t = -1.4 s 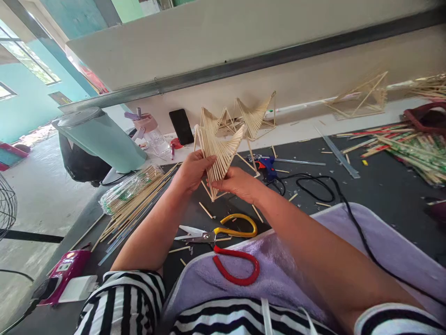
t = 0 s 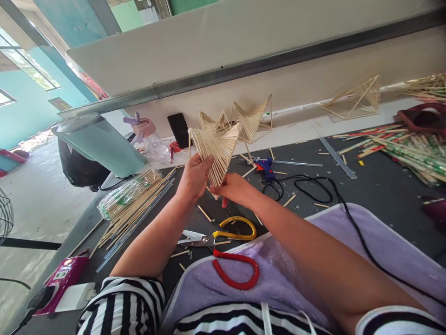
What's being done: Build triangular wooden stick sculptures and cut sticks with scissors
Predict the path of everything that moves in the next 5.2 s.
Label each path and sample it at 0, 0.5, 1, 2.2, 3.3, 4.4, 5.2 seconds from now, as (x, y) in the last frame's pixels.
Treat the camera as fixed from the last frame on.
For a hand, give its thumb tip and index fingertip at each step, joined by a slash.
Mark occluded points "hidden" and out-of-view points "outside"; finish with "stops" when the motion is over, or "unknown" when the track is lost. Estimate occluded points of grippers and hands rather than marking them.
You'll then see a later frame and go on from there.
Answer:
twisted triangular wooden stick sculpture: (216, 152) (216, 156) (216, 158) (215, 157) (209, 176) stops
left hand: (218, 157)/(217, 155) (215, 154)/(214, 154) (198, 149)/(187, 142) unknown
right hand: (210, 192)/(213, 191) (214, 191)/(217, 194) (217, 190)/(219, 192) (218, 190)/(221, 190) (208, 205)/(211, 206) (210, 204)/(211, 205) (212, 208)/(213, 204)

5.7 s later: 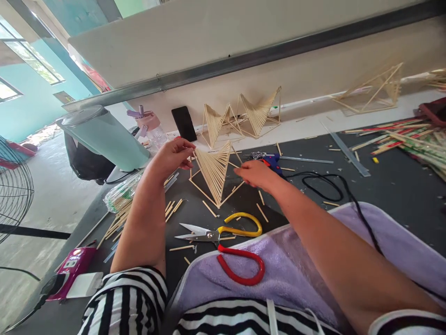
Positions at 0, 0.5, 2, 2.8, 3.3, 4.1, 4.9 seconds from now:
left hand: (197, 152)/(195, 150) (197, 152)/(195, 149) (208, 166)/(207, 171) (208, 171)/(207, 176) (208, 172)/(207, 176) (222, 195)/(221, 193) (220, 199)/(219, 197)
right hand: (232, 173)/(238, 180) (233, 179)/(232, 181) (239, 170)/(241, 179) (260, 144)/(260, 159) (220, 183)/(218, 184) (220, 185)/(223, 191) (218, 189)/(218, 190)

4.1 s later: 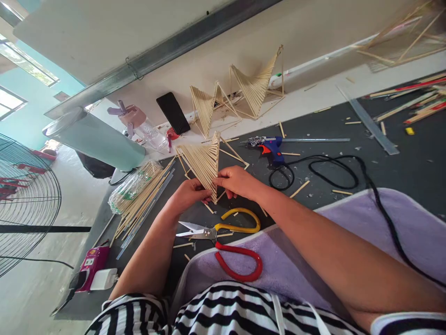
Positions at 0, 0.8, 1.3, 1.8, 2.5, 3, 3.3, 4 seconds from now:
left hand: (216, 193)/(215, 190) (214, 197)/(214, 194) (207, 186)/(210, 182) unknown
right hand: (213, 182)/(217, 188) (212, 186)/(211, 187) (212, 187)/(206, 184) (214, 188)/(209, 186) (215, 192)/(212, 185) (213, 191)/(211, 187) (211, 193)/(208, 190) (211, 194)/(211, 192)

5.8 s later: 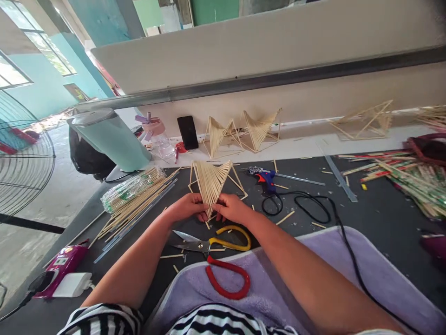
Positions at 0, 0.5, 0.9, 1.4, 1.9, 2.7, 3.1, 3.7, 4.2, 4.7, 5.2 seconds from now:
twisted triangular wooden stick sculpture: (210, 182) (208, 175) (205, 169) (208, 170) (209, 159) (314, 115) (307, 131) (293, 135) (295, 135) (284, 116) (234, 124)
left hand: (211, 207)/(211, 211) (210, 203)/(210, 205) (212, 200)/(212, 201) (213, 200)/(214, 203) (210, 195)/(211, 187) (203, 191)/(207, 182) (204, 192)/(208, 183) (206, 193)/(210, 185) (206, 194)/(211, 186) (207, 189)/(209, 185) (222, 135)/(220, 129)
right hand: (212, 208)/(210, 207) (210, 204)/(209, 201) (208, 203)/(210, 196) (212, 205)/(211, 199) (218, 196)/(217, 192) (285, 143)/(288, 141) (286, 151)/(289, 149) (277, 154)/(280, 153) (280, 154)/(282, 154) (267, 147)/(270, 147) (234, 168)/(237, 168)

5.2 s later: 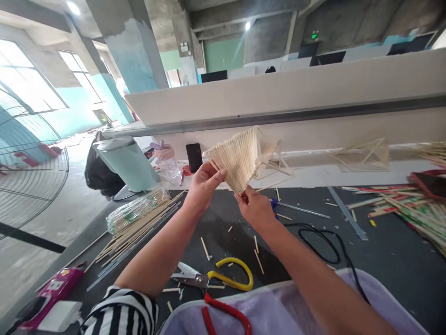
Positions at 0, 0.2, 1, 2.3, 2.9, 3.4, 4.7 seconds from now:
twisted triangular wooden stick sculpture: (238, 158) (231, 162) (234, 165) (304, 158) (300, 161) (286, 159) (288, 166)
left hand: (226, 170)/(225, 163) (221, 167)/(223, 166) (233, 180)/(232, 179) (207, 210)/(202, 193) (206, 211)/(202, 197) (206, 212)/(203, 199) (207, 214)/(205, 202)
right hand: (238, 196)/(241, 196) (235, 199)/(236, 199) (229, 203)/(234, 202) (290, 175)/(289, 177) (289, 178)/(288, 179) (274, 174)/(274, 175) (279, 179)/(279, 180)

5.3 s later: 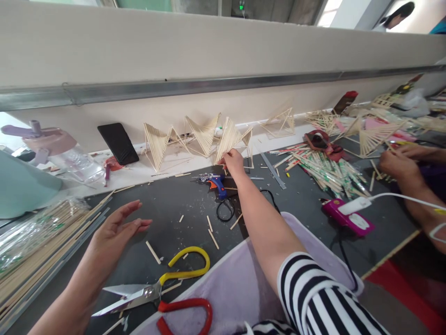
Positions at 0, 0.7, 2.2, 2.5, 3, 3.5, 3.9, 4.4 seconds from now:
twisted triangular wooden stick sculpture: (229, 140) (239, 139) (227, 138) (229, 140) (234, 126) (199, 120) (179, 130) (198, 120)
left hand: (143, 219)/(140, 204) (144, 218)/(140, 204) (148, 219)/(143, 206) (147, 219)/(142, 206) (144, 218)/(141, 204) (162, 159)/(154, 139) (162, 137)/(166, 142) (170, 150)/(161, 126)
right hand: (224, 154)/(224, 155) (236, 152)/(234, 154) (219, 152)/(220, 152) (222, 154)/(222, 151) (224, 146)/(223, 144) (187, 159)/(192, 160) (179, 172)/(183, 174) (184, 159)/(188, 166)

